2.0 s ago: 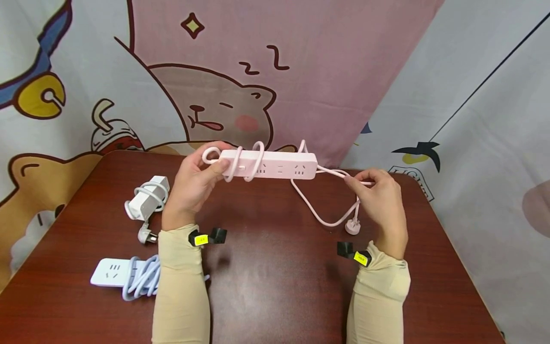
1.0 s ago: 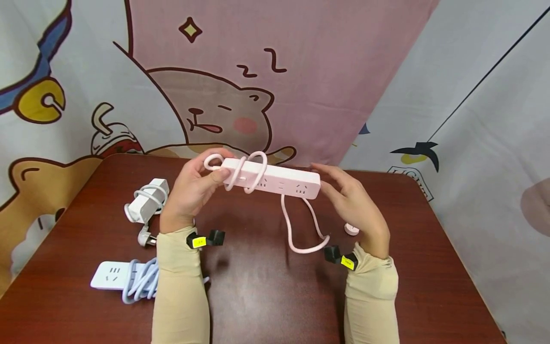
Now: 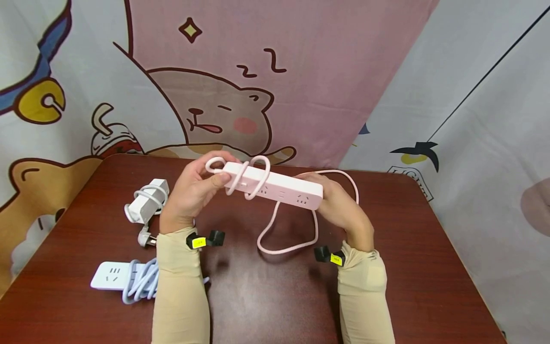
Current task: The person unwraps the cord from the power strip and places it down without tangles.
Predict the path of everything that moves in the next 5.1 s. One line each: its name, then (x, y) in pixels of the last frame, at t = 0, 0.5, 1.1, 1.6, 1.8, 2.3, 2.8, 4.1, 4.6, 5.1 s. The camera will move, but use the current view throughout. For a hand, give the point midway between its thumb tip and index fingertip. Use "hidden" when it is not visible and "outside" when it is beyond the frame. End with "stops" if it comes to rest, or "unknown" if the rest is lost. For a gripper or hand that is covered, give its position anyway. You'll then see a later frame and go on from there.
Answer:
pink power strip with cord: (273, 185) (273, 185) (275, 186) (276, 186) (275, 185) (266, 166) (259, 157) (256, 155) (258, 156) (261, 159)
left hand: (239, 168) (240, 169) (243, 170) (245, 171) (245, 169) (237, 156) (228, 151) stops
right hand: (301, 189) (318, 183) (323, 178) (333, 171) (336, 170) (340, 174) (335, 187) (320, 200) (317, 201) (321, 192)

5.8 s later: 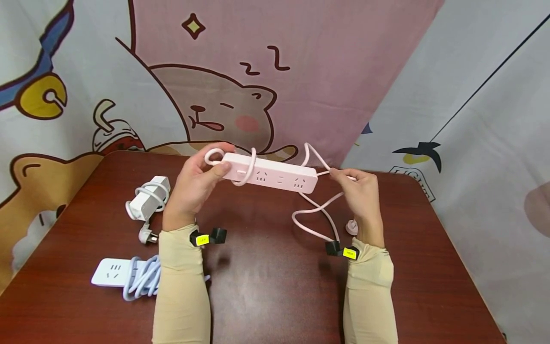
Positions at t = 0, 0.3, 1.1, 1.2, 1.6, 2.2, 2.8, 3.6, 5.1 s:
pink power strip with cord: (269, 173) (270, 177) (263, 172) (261, 168) (255, 156) (251, 144) (259, 176) (263, 202) (264, 220)
left hand: (238, 157) (241, 159) (237, 155) (235, 153) (226, 146) (215, 139) (222, 150) (246, 173) (245, 191)
right hand: (337, 173) (343, 168) (354, 166) (353, 169) (343, 183) (326, 201) (334, 182) (374, 164) (347, 188)

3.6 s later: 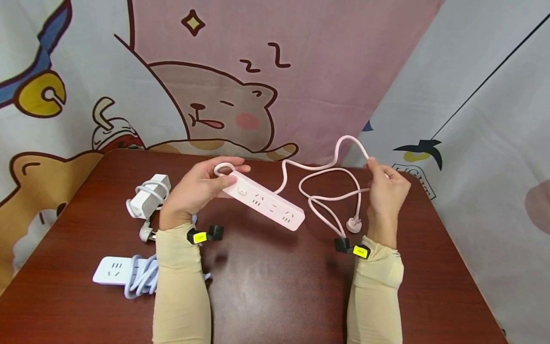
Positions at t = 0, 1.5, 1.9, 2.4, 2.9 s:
pink power strip with cord: (264, 201) (265, 218) (261, 212) stops
left hand: (246, 171) (245, 189) (244, 173) (119, 229) (119, 263)
right hand: (375, 162) (348, 186) (357, 173) (230, 229) (185, 270)

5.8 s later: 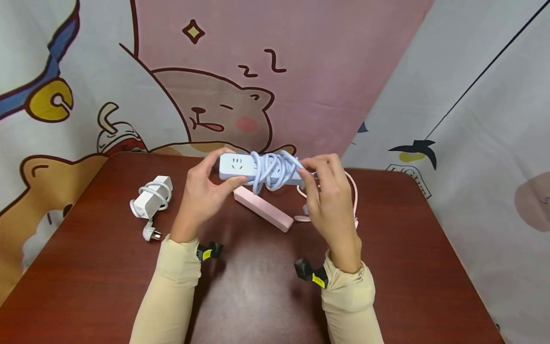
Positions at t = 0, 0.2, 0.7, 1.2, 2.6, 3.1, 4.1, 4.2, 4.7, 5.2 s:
light blue power strip with cord: (264, 169) (262, 174) (260, 186) (254, 183) (240, 166) (236, 163) (243, 174) (244, 177) (245, 181) (238, 173)
left hand: (247, 166) (243, 169) (241, 176) (233, 171) (217, 159) (213, 158) (221, 165) (223, 167) (224, 168) (217, 163)
right hand: (307, 168) (314, 166) (328, 164) (340, 163) (329, 171) (308, 179) (324, 170) (327, 168) (328, 166) (314, 179)

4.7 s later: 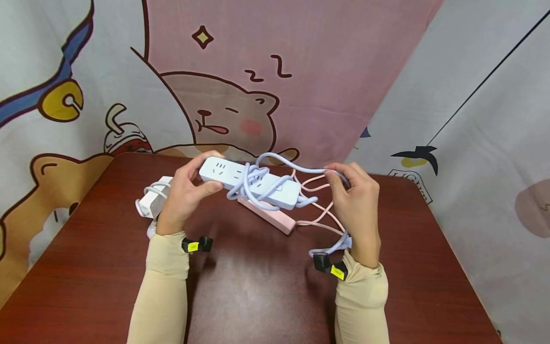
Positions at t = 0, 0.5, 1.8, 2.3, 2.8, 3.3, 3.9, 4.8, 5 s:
light blue power strip with cord: (250, 183) (244, 175) (232, 159) (236, 162) (240, 169) (242, 172) (238, 169) stops
left hand: (230, 169) (223, 164) (211, 155) (214, 158) (220, 162) (220, 163) (216, 162) stops
right hand: (332, 169) (318, 181) (318, 201) (348, 183) (362, 169) (361, 161) (348, 173) (300, 187) (286, 188)

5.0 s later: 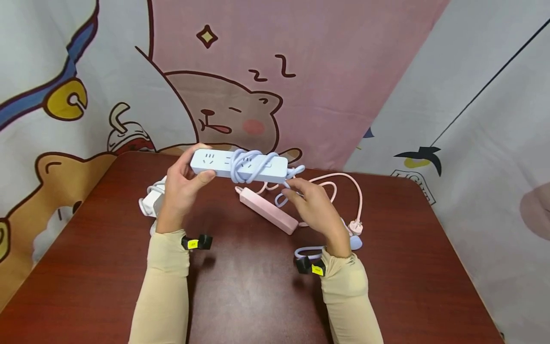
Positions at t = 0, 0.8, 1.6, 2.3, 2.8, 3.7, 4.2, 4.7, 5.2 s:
light blue power strip with cord: (240, 166) (232, 157) (235, 156) (238, 162) (245, 172) (238, 170) (231, 160) (221, 154) (227, 156)
left hand: (218, 159) (211, 154) (213, 153) (219, 157) (226, 164) (217, 159) (209, 153) (200, 150) (205, 151)
right hand: (289, 188) (280, 195) (277, 212) (286, 202) (318, 179) (333, 172) (322, 185) (343, 200) (318, 191)

